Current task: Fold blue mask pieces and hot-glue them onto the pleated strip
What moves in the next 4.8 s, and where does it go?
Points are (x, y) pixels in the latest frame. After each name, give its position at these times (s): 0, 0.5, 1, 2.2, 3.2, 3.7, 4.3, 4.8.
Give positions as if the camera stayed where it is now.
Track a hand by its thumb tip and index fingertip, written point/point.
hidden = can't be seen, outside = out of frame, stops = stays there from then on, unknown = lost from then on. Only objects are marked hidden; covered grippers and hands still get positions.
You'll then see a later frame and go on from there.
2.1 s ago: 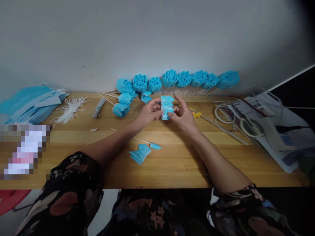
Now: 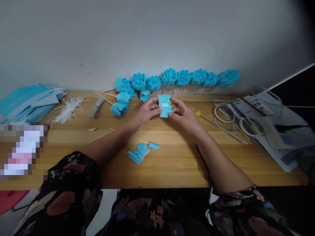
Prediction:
left hand: (165, 110)/(162, 101) (165, 114)/(164, 102) (164, 111)/(162, 99) (164, 112)/(164, 102) (164, 115)/(166, 103) (166, 114)/(166, 100) (166, 117)/(167, 100) (167, 118)/(168, 100)
right hand: (167, 114)/(168, 98) (167, 114)/(166, 101) (170, 108)/(169, 99) (168, 115)/(165, 112) (172, 110)/(170, 109) (167, 113)/(167, 113) (167, 111)/(171, 116) (166, 111)/(170, 116)

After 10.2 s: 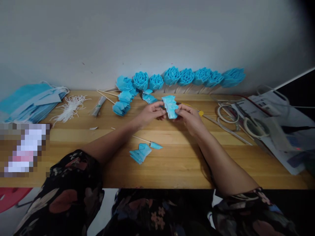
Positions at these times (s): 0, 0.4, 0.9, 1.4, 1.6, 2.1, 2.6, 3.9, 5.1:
long pleated blue mask strip: (170, 106) (170, 99) (181, 102) (156, 106) (152, 89) (148, 94) (147, 97) (146, 93) (146, 93)
small folded blue mask piece: (140, 153) (140, 153) (140, 153) (140, 153) (140, 153) (140, 153) (140, 153) (148, 130) (153, 117)
left hand: (169, 113)/(169, 109) (167, 117)/(173, 117) (157, 100)/(162, 103) unknown
right hand: (173, 110)/(176, 114) (185, 103)/(185, 108) (213, 108)/(205, 114) (187, 115)/(183, 116) (166, 116)/(171, 121) (163, 120)/(160, 123) (163, 119)/(162, 123) (168, 118)/(159, 118) (166, 114)/(161, 104)

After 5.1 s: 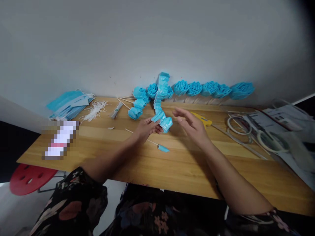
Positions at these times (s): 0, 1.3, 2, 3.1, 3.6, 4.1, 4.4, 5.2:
small folded blue mask piece: (162, 121) (155, 123) (156, 126) (159, 126) (161, 124) (163, 124) (162, 132) (165, 123)
left hand: (164, 119)/(160, 124) (160, 119)/(156, 122) (164, 123)/(163, 120) (165, 128)/(166, 120) (165, 128)/(166, 120) (165, 129)/(166, 120) (167, 136)/(169, 126) (167, 131)/(167, 116)
right hand: (174, 119)/(171, 111) (169, 129)/(168, 131) (171, 129)/(172, 133) (179, 120)/(174, 113) (174, 123)/(169, 112) (174, 124)/(167, 112) (164, 131)/(160, 128) (173, 121)/(173, 124)

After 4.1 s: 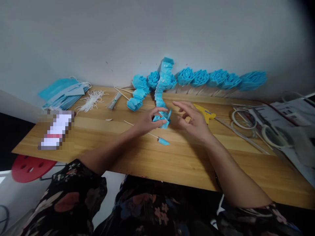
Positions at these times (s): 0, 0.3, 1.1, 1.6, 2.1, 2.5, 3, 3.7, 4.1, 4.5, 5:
small folded blue mask piece: (164, 117) (163, 125) (167, 115) (164, 115) (165, 118) (167, 119) (166, 116) (172, 113) (174, 112) (167, 119) (165, 118)
small folded blue mask piece: hidden hidden hidden hidden hidden hidden hidden (162, 108) (152, 115) (150, 120) (150, 120)
left hand: (167, 122)/(167, 112) (168, 128)/(171, 118) (168, 124)/(170, 108) (167, 121)/(166, 108) (166, 122)/(166, 112) (164, 116)/(163, 111) (164, 116)/(164, 116) (158, 108)/(158, 110) (156, 108)/(153, 112) (165, 115)/(164, 116) (162, 115)/(160, 119)
right hand: (176, 117)/(170, 103) (166, 123)/(161, 121) (176, 113)/(175, 116) (172, 115)/(170, 114) (172, 118)/(171, 121) (174, 116)/(173, 119) (173, 115)/(171, 119) (179, 111)/(178, 115) (180, 110)/(179, 114) (171, 117)/(169, 119) (170, 118)/(170, 119)

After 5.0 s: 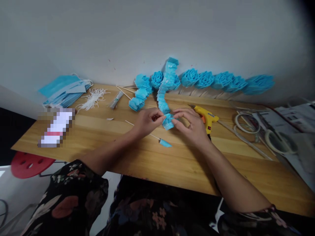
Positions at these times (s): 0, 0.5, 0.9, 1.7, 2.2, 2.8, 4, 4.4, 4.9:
small folded blue mask piece: (167, 120) (166, 120) (174, 118) (172, 118) (174, 118) (174, 118) (173, 115) (172, 118) (182, 109)
small folded blue mask piece: hidden (166, 126) (179, 144) stops
small folded blue mask piece: hidden hidden (164, 128) (169, 126) (169, 135) stops
left hand: (164, 117)/(162, 121) (162, 110)/(158, 115) (167, 124)/(163, 124) (165, 113)/(161, 117) (162, 107)/(160, 114) (161, 106)/(159, 114) (160, 107)/(156, 115) (164, 123)/(167, 124) (163, 123)/(164, 125)
right hand: (173, 120)/(173, 121) (173, 124)/(171, 126) (179, 124)/(179, 130) (176, 124)/(176, 127) (181, 116)/(177, 118) (180, 118)/(177, 118) (178, 118)/(177, 119) (178, 119)/(175, 120) (187, 111)/(186, 112)

